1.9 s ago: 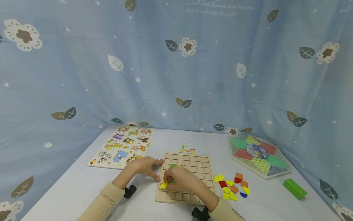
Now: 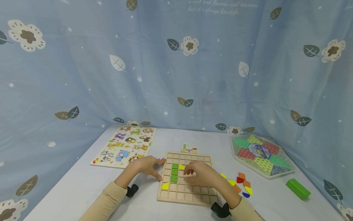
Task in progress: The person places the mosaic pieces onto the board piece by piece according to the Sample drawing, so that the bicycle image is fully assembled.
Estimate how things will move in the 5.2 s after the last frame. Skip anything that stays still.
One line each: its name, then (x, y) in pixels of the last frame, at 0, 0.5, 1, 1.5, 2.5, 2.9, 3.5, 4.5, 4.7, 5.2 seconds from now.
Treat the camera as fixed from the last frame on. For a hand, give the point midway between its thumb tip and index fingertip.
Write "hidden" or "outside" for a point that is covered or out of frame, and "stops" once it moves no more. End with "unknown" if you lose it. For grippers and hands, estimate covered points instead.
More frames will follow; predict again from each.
yellow quarter-circle mosaic piece: (219, 179) (219, 179) (219, 179) (219, 176) (219, 170) (219, 171) (218, 171) (203, 170) (198, 172) (187, 178)
right hand: (183, 179) (202, 176) (217, 177) (219, 178) (217, 173) (217, 174) (217, 173) (201, 173) (196, 175) (184, 181)

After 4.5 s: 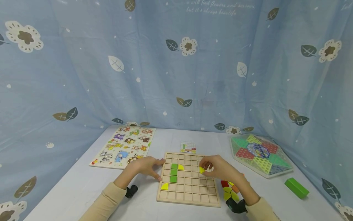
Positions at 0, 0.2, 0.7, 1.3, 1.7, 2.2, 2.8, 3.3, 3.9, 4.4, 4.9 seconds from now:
yellow quarter-circle mosaic piece: (202, 170) (198, 172) (186, 178) (173, 182) (171, 185) stops
right hand: (200, 173) (195, 175) (183, 181) (170, 186) (169, 188) (169, 190) (170, 188) (182, 185) (203, 179) (219, 177) (224, 179)

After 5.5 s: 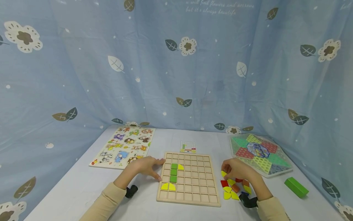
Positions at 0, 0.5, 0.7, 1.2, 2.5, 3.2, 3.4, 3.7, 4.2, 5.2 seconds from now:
yellow quarter-circle mosaic piece: (223, 174) (221, 168) (217, 166) (205, 171) (166, 186) (164, 193) stops
right hand: (223, 178) (220, 172) (217, 170) (203, 175) (163, 188) (161, 197) (161, 197) (161, 197) (161, 196) (164, 191)

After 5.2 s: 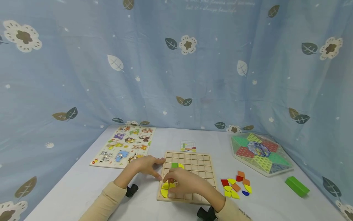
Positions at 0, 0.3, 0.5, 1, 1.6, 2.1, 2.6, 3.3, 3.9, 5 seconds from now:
yellow quarter-circle mosaic piece: (228, 194) (228, 194) (228, 194) (228, 194) (226, 194) (227, 195) (218, 192) (194, 187) (175, 186) (172, 193)
right hand: (164, 190) (172, 187) (181, 186) (204, 188) (223, 197) (225, 198) (217, 195) (192, 190) (172, 189) (169, 196)

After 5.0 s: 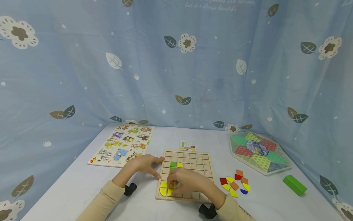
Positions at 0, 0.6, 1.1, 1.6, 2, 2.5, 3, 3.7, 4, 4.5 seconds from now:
right hand: (168, 195) (167, 195) (166, 196) (171, 189) (177, 185) (202, 178) (225, 176) (238, 176) stops

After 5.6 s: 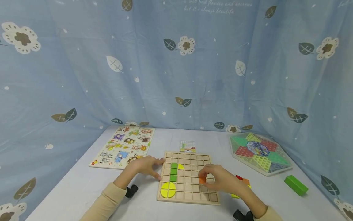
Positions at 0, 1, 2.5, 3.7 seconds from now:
orange square mosaic piece: (202, 180) (180, 185) stops
right hand: (200, 183) (175, 188) (185, 182) (227, 185)

